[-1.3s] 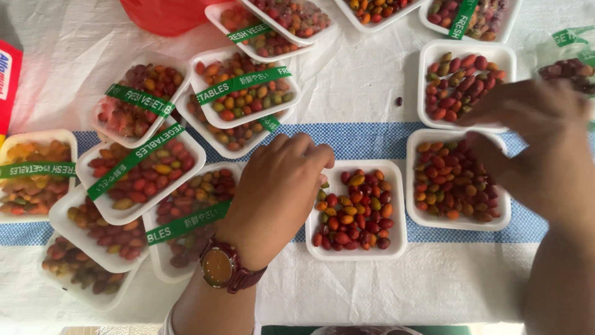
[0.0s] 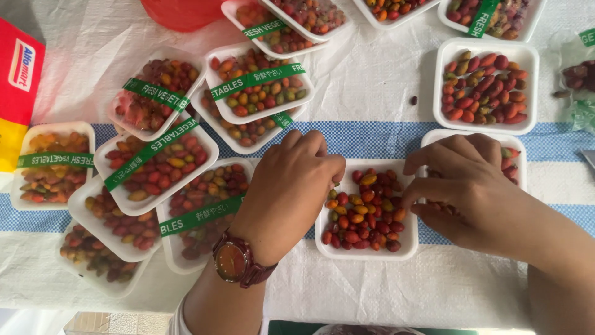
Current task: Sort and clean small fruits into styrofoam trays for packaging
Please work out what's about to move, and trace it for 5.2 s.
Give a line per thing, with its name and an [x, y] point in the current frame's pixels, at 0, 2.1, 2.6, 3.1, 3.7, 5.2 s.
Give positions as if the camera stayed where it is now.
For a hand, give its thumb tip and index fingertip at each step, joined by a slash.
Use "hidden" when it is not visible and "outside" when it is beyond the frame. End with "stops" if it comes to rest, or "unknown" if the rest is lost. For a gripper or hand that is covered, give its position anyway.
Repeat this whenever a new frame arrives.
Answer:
left hand: [318, 178]/[326, 185] [319, 173]/[334, 180] [329, 168]/[327, 179] [332, 170]/[335, 165] [324, 167]/[331, 151] [329, 162]/[333, 164]

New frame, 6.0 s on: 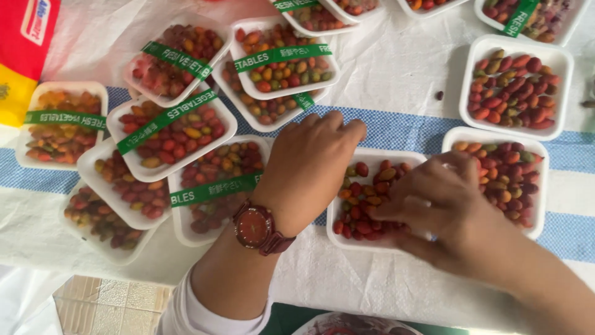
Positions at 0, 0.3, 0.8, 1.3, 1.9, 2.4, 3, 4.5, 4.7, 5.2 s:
left hand: [326, 147]/[345, 148] [330, 147]/[347, 149] [328, 147]/[345, 151] [322, 149]/[342, 148] [326, 149]/[343, 148] [327, 149]/[344, 148] [327, 146]/[343, 148] [341, 152]/[350, 149] [338, 149]/[349, 147] [348, 149]/[349, 145]
right hand: [381, 238]/[375, 215] [354, 237]/[356, 226] [491, 167]/[482, 154] [383, 240]/[382, 226] [382, 222]/[373, 213] [367, 231]/[360, 222] [396, 218]/[377, 210] [508, 147]/[504, 138] [443, 167]/[432, 158] [330, 232]/[331, 221]

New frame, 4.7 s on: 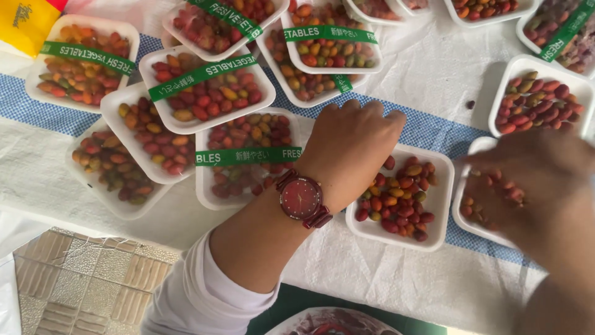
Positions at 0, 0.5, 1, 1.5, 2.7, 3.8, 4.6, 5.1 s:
small dark red fruit: hidden hidden [499, 160] [480, 167] hidden hidden hidden hidden
right hand: [470, 172]/[463, 162] [356, 218]/[358, 207] [515, 163]/[499, 146] [494, 174]/[480, 158] outside [523, 159]/[511, 151] [500, 171]/[495, 153] outside

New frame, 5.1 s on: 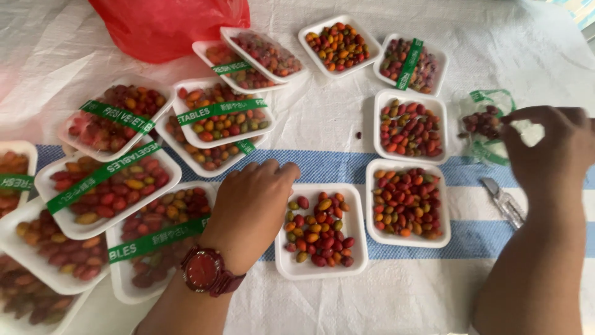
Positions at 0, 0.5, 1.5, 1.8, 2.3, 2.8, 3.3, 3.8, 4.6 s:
left hand: [281, 187]/[288, 185] [273, 186]/[287, 183] [273, 187]/[291, 186] [328, 219]/[324, 203] [320, 218]/[313, 217] [364, 215]/[366, 208] [353, 192]/[358, 184] [340, 177]/[346, 174] [335, 176]/[341, 172]

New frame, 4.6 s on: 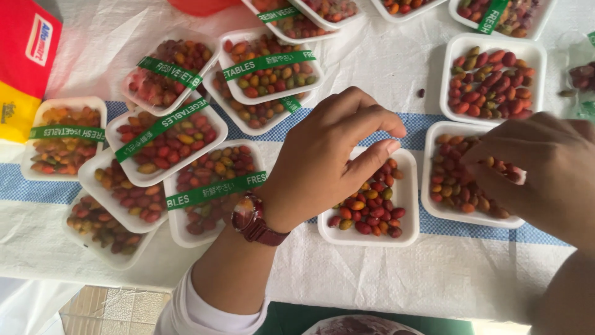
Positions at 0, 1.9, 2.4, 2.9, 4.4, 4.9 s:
white tissue: hidden hidden outside outside [357, 137] [360, 74]
left hand: [390, 140]/[398, 135] outside outside unknown

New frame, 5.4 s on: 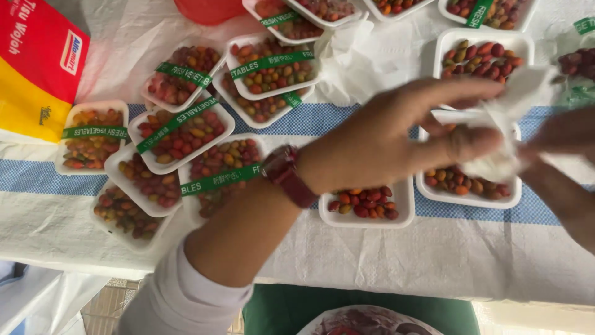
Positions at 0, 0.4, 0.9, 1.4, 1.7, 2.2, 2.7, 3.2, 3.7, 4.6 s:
white tissue: [500, 126] [317, 106] [338, 104] [332, 99] [330, 100] [331, 90] [370, 128] [380, 143] [381, 146] [386, 139]
small oblong red-orange fruit: hidden hidden hidden hidden hidden hidden [412, 124] hidden hidden [390, 125]
left hand: [480, 150]/[501, 96] [295, 60]/[314, 67] [327, 90]/[336, 73] [325, 89]/[326, 75] [322, 91]/[322, 74] [316, 84]/[314, 61] [342, 113]/[353, 95] [365, 120]/[379, 108] [380, 128]/[389, 123] [377, 127]/[381, 98]
right hand: [519, 160]/[528, 150] [442, 116]/[438, 96] [423, 128]/[416, 120] [433, 114]/[427, 110] [424, 132]/[416, 122] [376, 144]/[374, 142] [422, 125]/[426, 112] [446, 105]/[455, 83] [403, 143]/[396, 143] [422, 127]/[413, 125]

